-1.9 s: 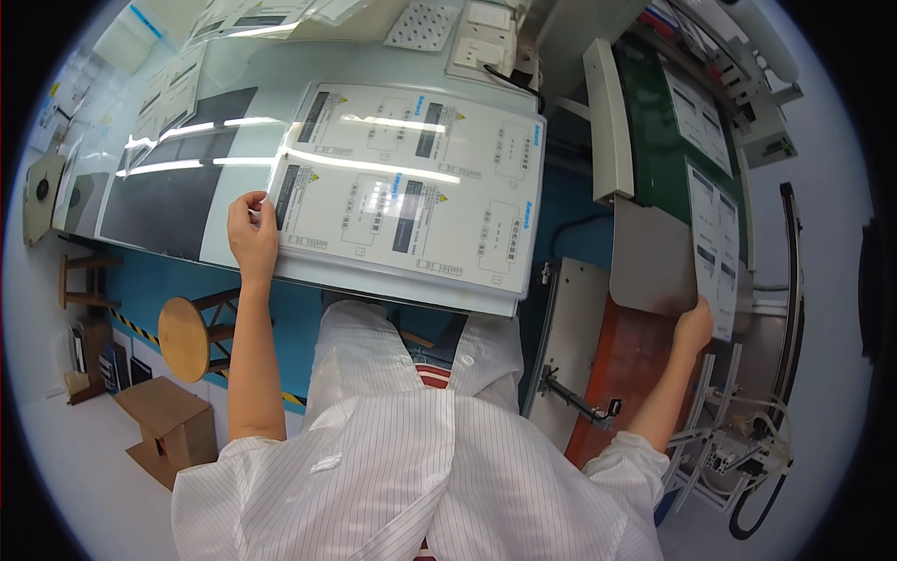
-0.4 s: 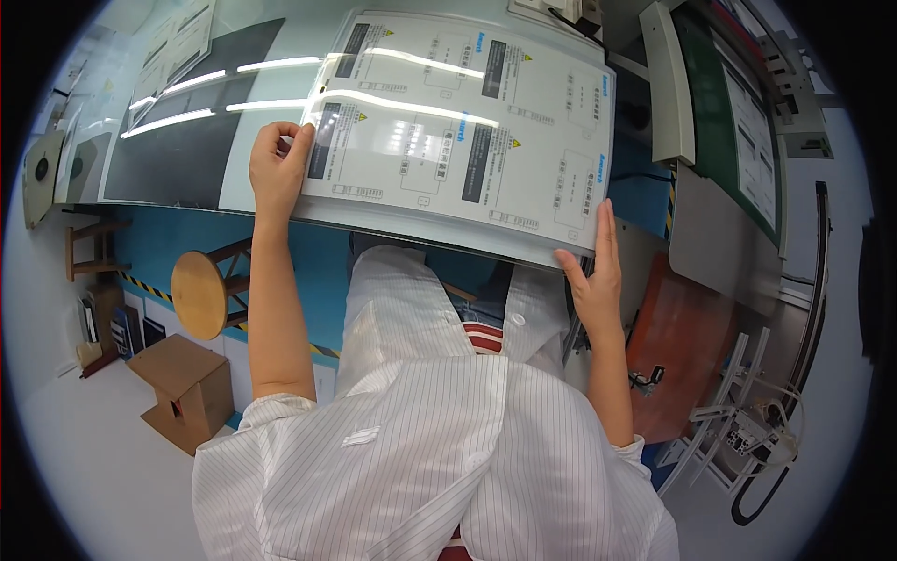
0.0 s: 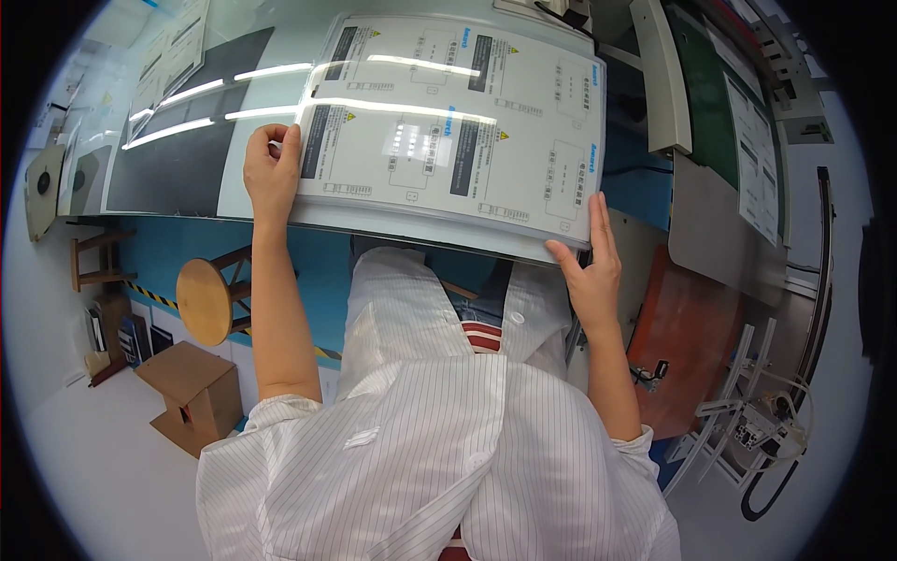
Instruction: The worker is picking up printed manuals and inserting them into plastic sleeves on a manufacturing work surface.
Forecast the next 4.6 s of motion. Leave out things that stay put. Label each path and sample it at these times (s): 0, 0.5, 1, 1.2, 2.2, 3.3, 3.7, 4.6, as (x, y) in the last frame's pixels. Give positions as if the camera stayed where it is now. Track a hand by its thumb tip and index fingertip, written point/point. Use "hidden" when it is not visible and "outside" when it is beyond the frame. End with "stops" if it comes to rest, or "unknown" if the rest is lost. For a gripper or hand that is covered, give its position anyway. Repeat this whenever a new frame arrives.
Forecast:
laminated printed sheet: (754, 154) (754, 154) (754, 154) (754, 154) (455, 133) (437, 131) (434, 126) outside
left hand: (298, 128)/(291, 133) (357, 200)/(314, 129) (285, 132)/(285, 119) (248, 141)/(265, 132) (251, 126)/(311, 135) (296, 147)/(289, 152) (287, 147)/(281, 151) (161, 20)/outside
right hand: (549, 244)/(593, 196) (548, 241)/(592, 198) (605, 225)/(628, 200) (698, 244)/(724, 222) (587, 273)/(568, 250) (576, 259)/(577, 224) (571, 255)/(571, 220) (677, 131)/(711, 81)

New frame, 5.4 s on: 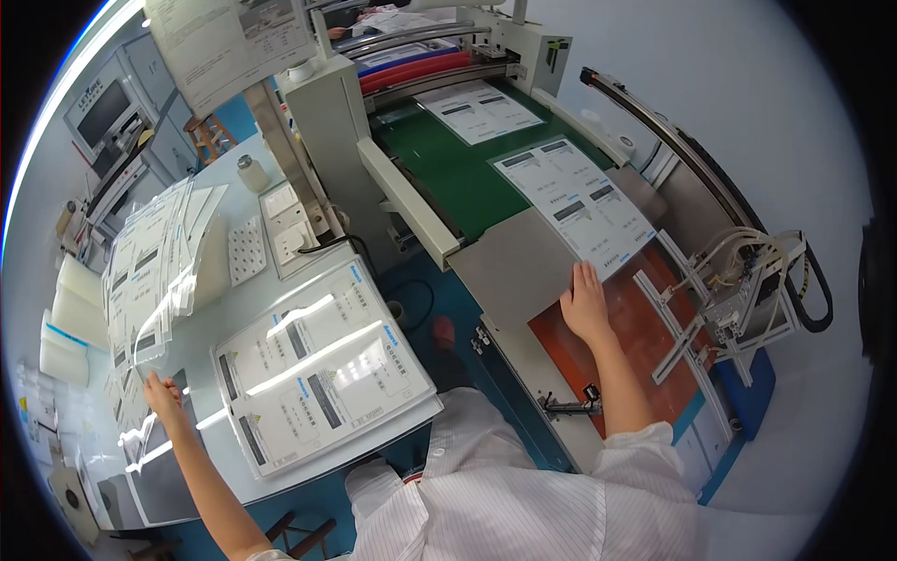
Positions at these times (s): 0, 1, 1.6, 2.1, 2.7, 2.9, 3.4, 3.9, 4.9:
laminated printed sheet: (575, 203) (366, 320) (316, 392) (318, 391) (322, 392) (325, 382) stops
laminated printed sheet: (479, 112) (479, 112) (479, 112) (479, 112) (479, 112) (479, 112) (479, 112) (582, 227) (560, 283)
left hand: (150, 369)/(160, 373) (228, 424)/(251, 411) (244, 434)/(235, 425) (241, 435)/(229, 425) (241, 439)/(229, 427) (239, 437)/(227, 424) (238, 445)/(226, 430) (242, 443)/(229, 430) (226, 439)/(216, 428)
right hand: (565, 290)/(583, 262) (456, 391)/(423, 385) (442, 399)/(414, 387) (435, 407)/(413, 389) (435, 415)/(413, 396) (462, 393)/(448, 373) (565, 265)/(585, 249) (555, 285)/(574, 265) (537, 349)/(542, 320)

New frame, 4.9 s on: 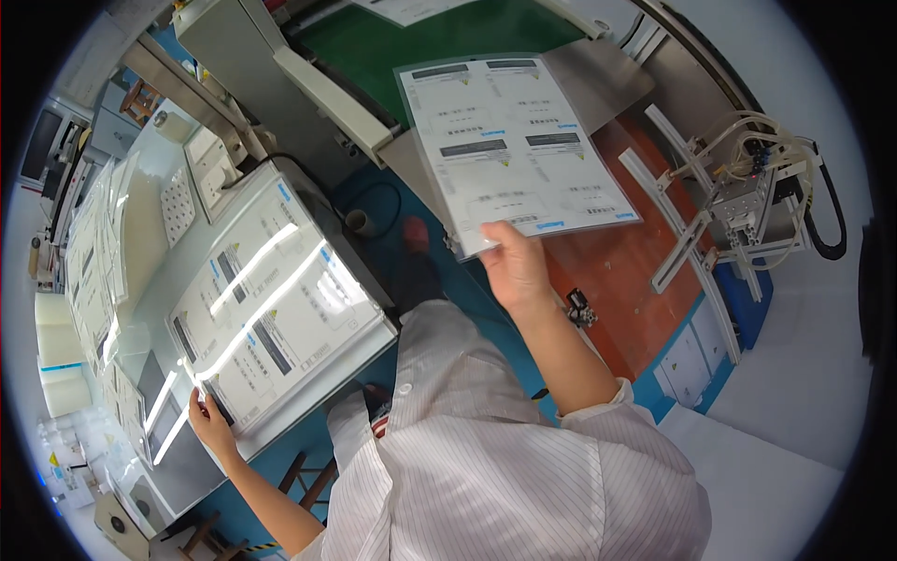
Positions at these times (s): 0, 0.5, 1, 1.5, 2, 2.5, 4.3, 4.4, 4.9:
laminated printed sheet: (269, 309) (269, 309) (269, 309) (235, 285) (145, 382) (157, 493) (112, 413) (112, 401) (229, 382)
laminated printed sheet: (512, 147) (452, 227) (361, 254) (200, 327) (223, 372) (233, 368) (153, 371) (155, 358) (268, 346)
laminated printed sheet: (413, 8) (413, 8) (413, 8) (413, 8) (413, 8) (413, 8) (541, 103) (541, 103) (551, 135)
left hand: (207, 397)/(196, 389) (212, 397)/(201, 388) (215, 396)/(202, 389) (228, 383)/(214, 377) (172, 480)/(175, 476) outside/(173, 556) (105, 530)/(86, 499) (100, 517)/(82, 486) (198, 469)/(191, 459)
right hand: (486, 226)/(491, 191) (425, 336)/(401, 259) (454, 321)/(410, 251) (241, 458)/(157, 403) (382, 286)/(349, 269) (365, 260)/(351, 240) (489, 136)/(515, 107) (488, 146)/(513, 114) (524, 199)/(522, 166)

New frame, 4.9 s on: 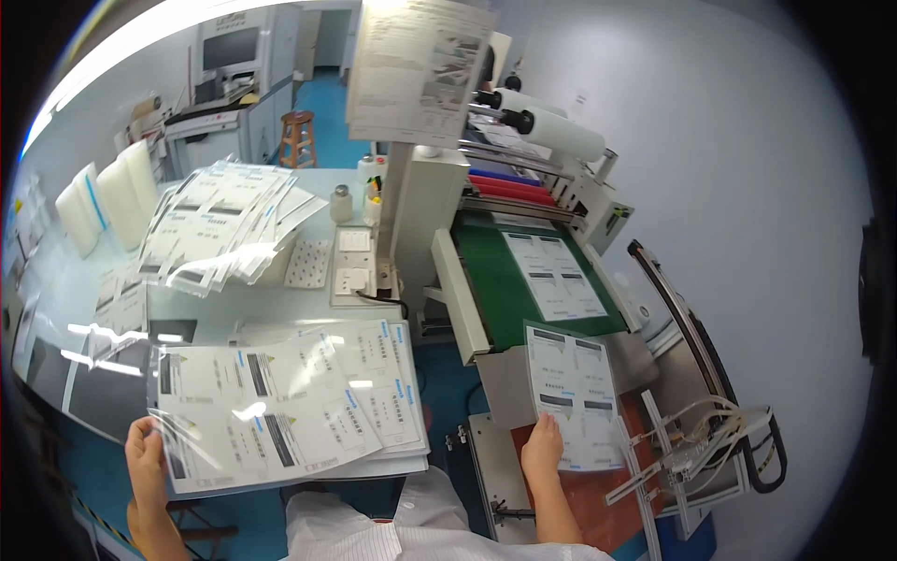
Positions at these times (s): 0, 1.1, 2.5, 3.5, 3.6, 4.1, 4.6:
laminated printed sheet: (266, 418) (199, 395) (468, 339) (518, 338) (520, 338) (520, 337) (513, 345)
laminated printed sheet: (575, 397) (361, 363) (273, 388) stops
left hand: (154, 436)/(155, 424) (137, 488)/(120, 466) (379, 387)/(354, 346) (476, 384)/(446, 353) (476, 385)/(446, 355) (482, 382)/(453, 353) (472, 395)/(443, 365)
right hand: (534, 436)/(544, 412) (403, 422)/(384, 417) (563, 336)/(558, 336) (596, 330)/(591, 328) (596, 329)/(592, 327) (597, 329)/(593, 325) (587, 342)/(584, 340)

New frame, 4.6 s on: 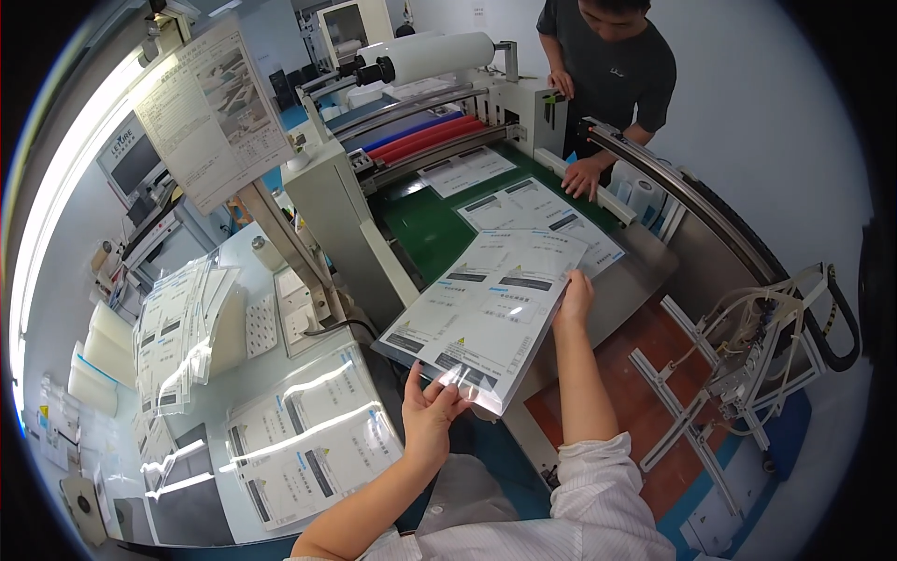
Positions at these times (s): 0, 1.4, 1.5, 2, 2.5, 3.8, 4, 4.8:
laminated printed sheet: (484, 311) (505, 256) (505, 255) (502, 255) (505, 256) (431, 318) (351, 425) (305, 458)
left hand: (451, 387)/(420, 363) (506, 322)/(518, 301) (504, 322)/(515, 301) (506, 321)/(515, 299) (502, 323)/(512, 299) (329, 387)/(383, 370) (275, 430)/(299, 404) (258, 449)/(245, 448)
right hand: (570, 269)/(566, 267) (512, 299)/(516, 296) (512, 298)/(517, 295) (523, 301)/(519, 293) (522, 298)/(512, 295) (449, 357)/(428, 334) (462, 450)/(434, 415) (403, 463)/(408, 472)

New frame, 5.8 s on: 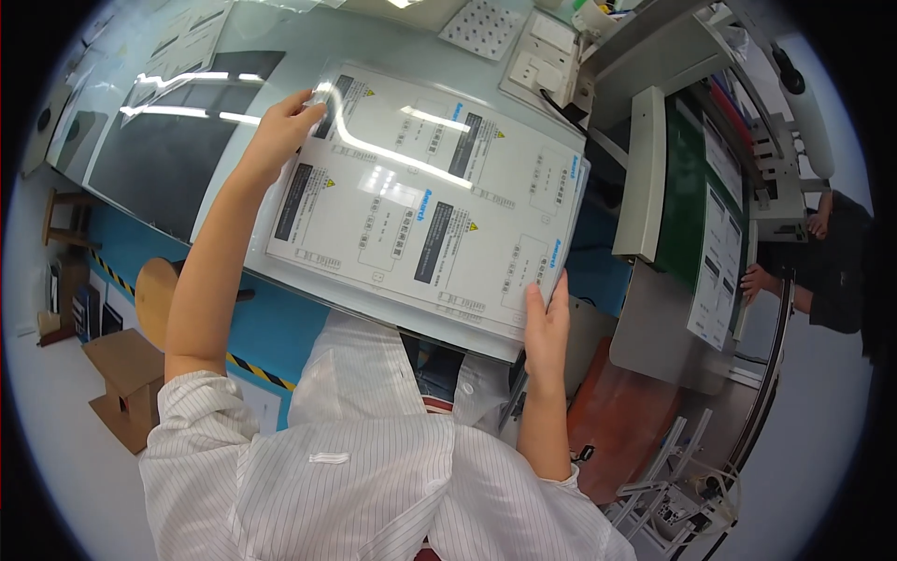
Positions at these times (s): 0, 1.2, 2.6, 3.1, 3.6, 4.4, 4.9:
left hand: (327, 106)/(314, 97) (570, 160)/(571, 150) (582, 164)/(583, 168) (595, 169)/(578, 163) (589, 157)/(576, 144) (307, 112)/(297, 95) (304, 118)/(302, 94)
right hand: (533, 285)/(556, 262) (478, 346)/(542, 307) (560, 326)/(555, 300) (542, 304)/(557, 291) (557, 290)/(568, 278) (517, 261)/(552, 251) (509, 255)/(546, 240)

